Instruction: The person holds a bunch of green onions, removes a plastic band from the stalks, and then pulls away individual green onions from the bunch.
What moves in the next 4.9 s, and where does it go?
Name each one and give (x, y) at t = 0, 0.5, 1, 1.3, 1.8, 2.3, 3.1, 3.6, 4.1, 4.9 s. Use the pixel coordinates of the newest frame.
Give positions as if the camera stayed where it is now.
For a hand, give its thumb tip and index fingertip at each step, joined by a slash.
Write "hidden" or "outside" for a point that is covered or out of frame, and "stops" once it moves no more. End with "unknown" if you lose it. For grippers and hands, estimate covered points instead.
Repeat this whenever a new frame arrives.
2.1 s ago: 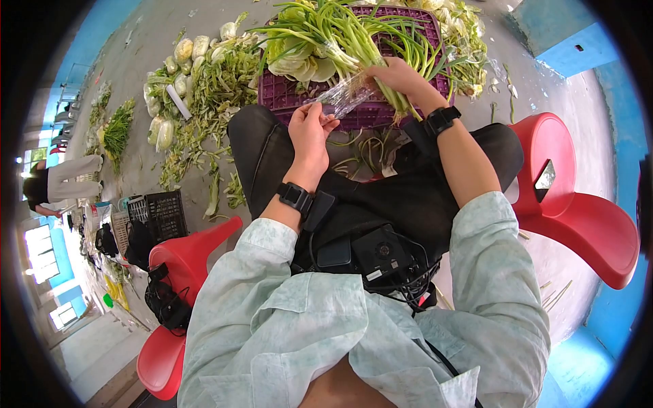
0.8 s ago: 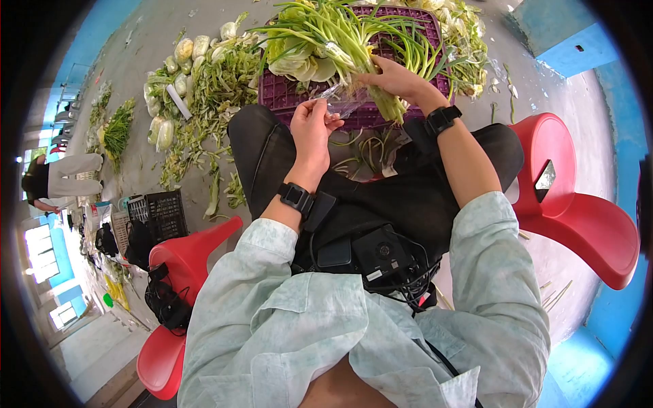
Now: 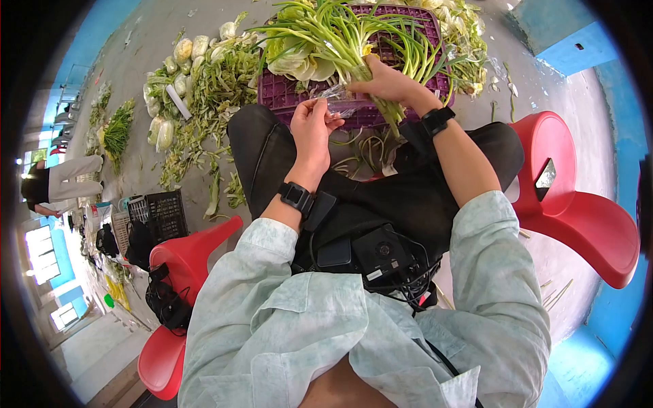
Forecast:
bunch of trimmed pale green stalks: (361, 69) (347, 76) (347, 78) (347, 76) (346, 78) (342, 80) (333, 84) (333, 87) (338, 87) (356, 67)
clear plastic wrap strip: (339, 98) (337, 97) (338, 100) (337, 98) (334, 98) (335, 98) (331, 92) (334, 93) (339, 92) (355, 70)
left hand: (322, 99)/(324, 102) (322, 99)/(324, 104) (326, 99)/(327, 102) (328, 98)/(329, 101) (324, 99)/(324, 99) (325, 98)/(325, 99) (324, 98)/(327, 101) (329, 98)/(331, 102) (332, 100)/(337, 100) (331, 103)/(338, 101)
right hand: (351, 85)/(361, 70) (355, 92)/(348, 79) (351, 110)/(350, 92) (346, 106)/(345, 92) (341, 95)/(340, 81) (343, 92)/(341, 76) (338, 87)/(333, 79) (337, 99)/(336, 95) (343, 110)/(338, 91) (343, 84)/(350, 80)

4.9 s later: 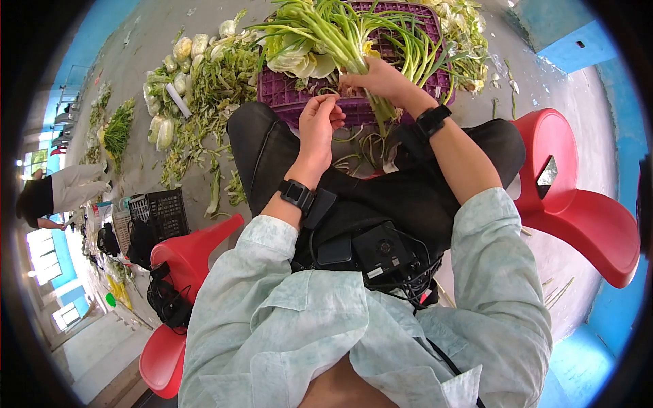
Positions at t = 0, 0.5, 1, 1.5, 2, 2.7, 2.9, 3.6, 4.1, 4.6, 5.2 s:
bunch of trimmed pale green stalks: (356, 63) (369, 58) (333, 74) (334, 77) (333, 83) (331, 86) (332, 86) (322, 83) (316, 78) (307, 98) (310, 94)
clear plastic wrap strip: (355, 66) (368, 60) (335, 82) (335, 81) (332, 86) (333, 90) (334, 90) (322, 87) (317, 84) (309, 103) (311, 101)
left hand: (331, 99)/(337, 97) (336, 102)/(342, 100) (354, 105)/(342, 89) (348, 105)/(347, 95) (348, 101)/(353, 98) (346, 99)/(352, 96) (347, 100)/(353, 96) (328, 98)/(340, 96) (326, 97)/(321, 90) (323, 105)/(320, 107) (324, 106)/(317, 106)
right hand: (343, 81)/(350, 76) (347, 66)/(357, 74) (334, 82)/(327, 77) (330, 91)/(343, 77) (333, 89)/(337, 87) (332, 80)/(334, 93) (332, 78)/(334, 89) (335, 92)/(336, 94) (337, 90)/(335, 89) (346, 78)/(341, 68) (345, 75)/(340, 58)

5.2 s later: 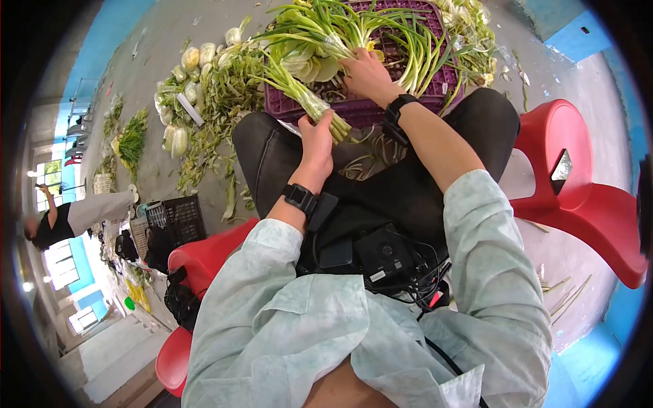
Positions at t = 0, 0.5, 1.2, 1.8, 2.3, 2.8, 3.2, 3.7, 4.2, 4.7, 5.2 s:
bunch of trimmed pale green stalks: (307, 100) (291, 70) (307, 57) stops
clear plastic wrap strip: (314, 106) (297, 74) hidden hidden hidden hidden hidden hidden hidden hidden hidden
wrapped green onion bunch with roots: (336, 45) (353, 12) (359, 27) (324, 63) (312, 78) (318, 80) (320, 85) (318, 82) (321, 69) (336, 61) (343, 63)
left hand: (327, 110)/(321, 111) (311, 76)/(304, 77) (323, 94)/(323, 93) (310, 77)/(314, 70) (324, 87)/(317, 76) (332, 95)/(333, 77) (334, 98)/(335, 76) (328, 92)/(322, 78) (333, 78)/(319, 69) (346, 73)/(320, 62) (358, 98)/(332, 83)
right hand: (347, 77)/(341, 61) (372, 39)/(364, 27) (372, 55)/(366, 42) (337, 101)/(331, 78) (337, 95)/(335, 85) (339, 88)/(338, 76) (342, 86)/(344, 83) (342, 84)/(344, 83) (354, 74)/(357, 73) (420, 75)/(439, 76) (406, 75)/(428, 79)

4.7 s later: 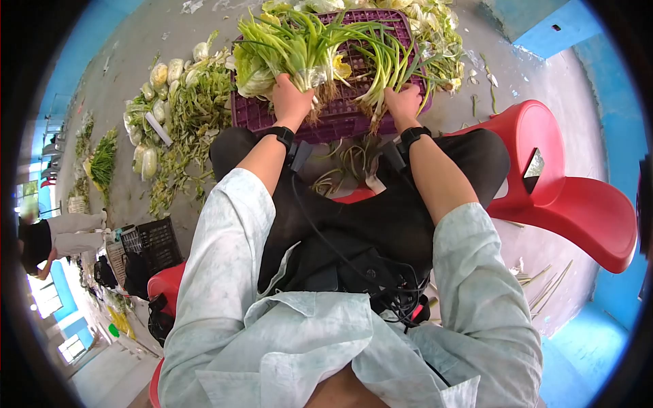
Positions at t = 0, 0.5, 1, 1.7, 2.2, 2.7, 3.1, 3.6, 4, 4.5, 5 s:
loose green onion bunch: (390, 71) (390, 71) (378, 63) (330, 86) (321, 87) (318, 89) (332, 93) (342, 101) (349, 110) (344, 110) (328, 105)
single green onion: hidden hidden hidden hidden (383, 72) (366, 67) (350, 87) (348, 97) hidden hidden hidden
single green onion: hidden hidden hidden hidden hidden hidden hidden hidden (379, 87) (340, 82) (328, 97)
left hand: (313, 90)/(286, 79) (326, 115)/(299, 101) (284, 124)/(284, 120) (329, 130)/(331, 126) (329, 130)/(327, 127) (330, 129)/(329, 128) (320, 125)/(328, 125) (326, 131)/(335, 131) (335, 138)/(347, 134) (337, 143)/(347, 131) (325, 128)/(335, 123)
right hand: (388, 88)/(407, 87) (374, 88)/(396, 90) (386, 54)/(387, 59) (336, 102)/(343, 96) (370, 103)/(375, 95) (363, 78)/(360, 80) (331, 115)/(329, 114) (332, 131)/(339, 134) (383, 97)/(389, 89) (351, 108)/(360, 118) (338, 125)/(336, 124)

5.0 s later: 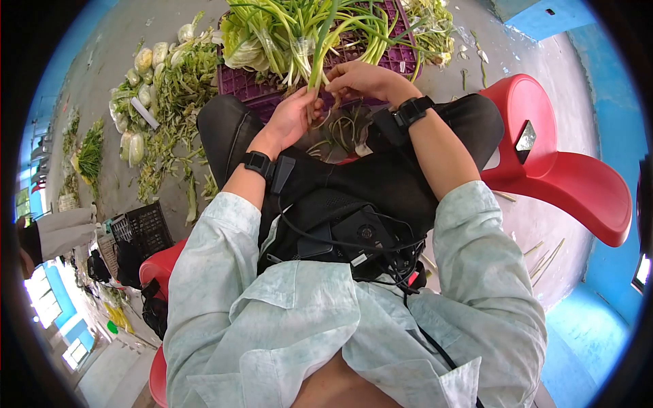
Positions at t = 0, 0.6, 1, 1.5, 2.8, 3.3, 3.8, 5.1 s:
loose green onion bunch: (317, 63) (319, 67) (322, 67) (320, 65) (300, 66) (299, 65) (299, 67) (294, 65)
single green onion: hidden hidden hidden hidden (375, 46) (376, 46) (375, 46) (348, 48)
left hand: (314, 91)/(324, 86) (320, 94)/(329, 93) (319, 91)/(327, 89) (322, 90)/(336, 93) (303, 81)/(311, 91) (301, 82)/(310, 92) (305, 81)/(306, 94) (303, 81)/(300, 96)
right hand: (327, 88)/(325, 88) (327, 117)/(327, 106) (321, 93)/(325, 86) (313, 76)/(315, 73) (351, 73)/(360, 63) (350, 74)/(361, 69) (348, 74)/(362, 69) (323, 75)/(322, 79)

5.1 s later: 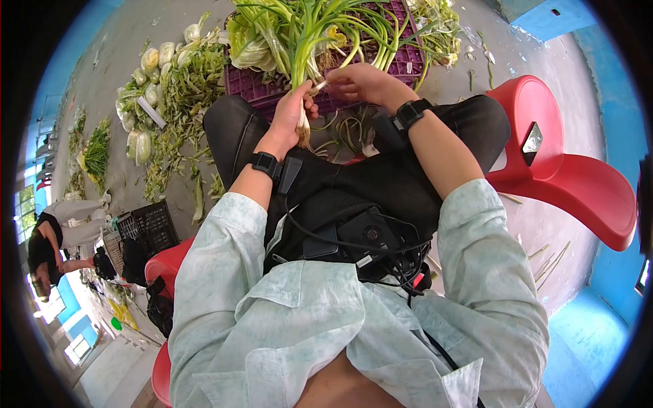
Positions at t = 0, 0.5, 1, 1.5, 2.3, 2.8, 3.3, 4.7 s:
single green onion: (354, 49) (326, 68) (314, 68) hidden hidden hidden hidden hidden
single green onion: hidden hidden (381, 52) (381, 50) (364, 32) (321, 63) (311, 71) hidden
single green onion: hidden hidden hidden hidden hidden (343, 57) (343, 57) (328, 56)
left hand: (309, 82)/(306, 96) (317, 89)/(323, 88) (317, 91)/(322, 84) (315, 85)/(322, 79) (311, 85)/(318, 78) (312, 89)/(319, 82) (319, 94)/(321, 85) (324, 96)/(323, 85)
right hand: (330, 75)/(329, 80) (321, 121)/(320, 122) (333, 94)/(332, 91) (364, 71)/(378, 67) (349, 50)/(348, 49) (327, 120)/(315, 104) (335, 128)/(331, 119) (337, 69)/(338, 63)

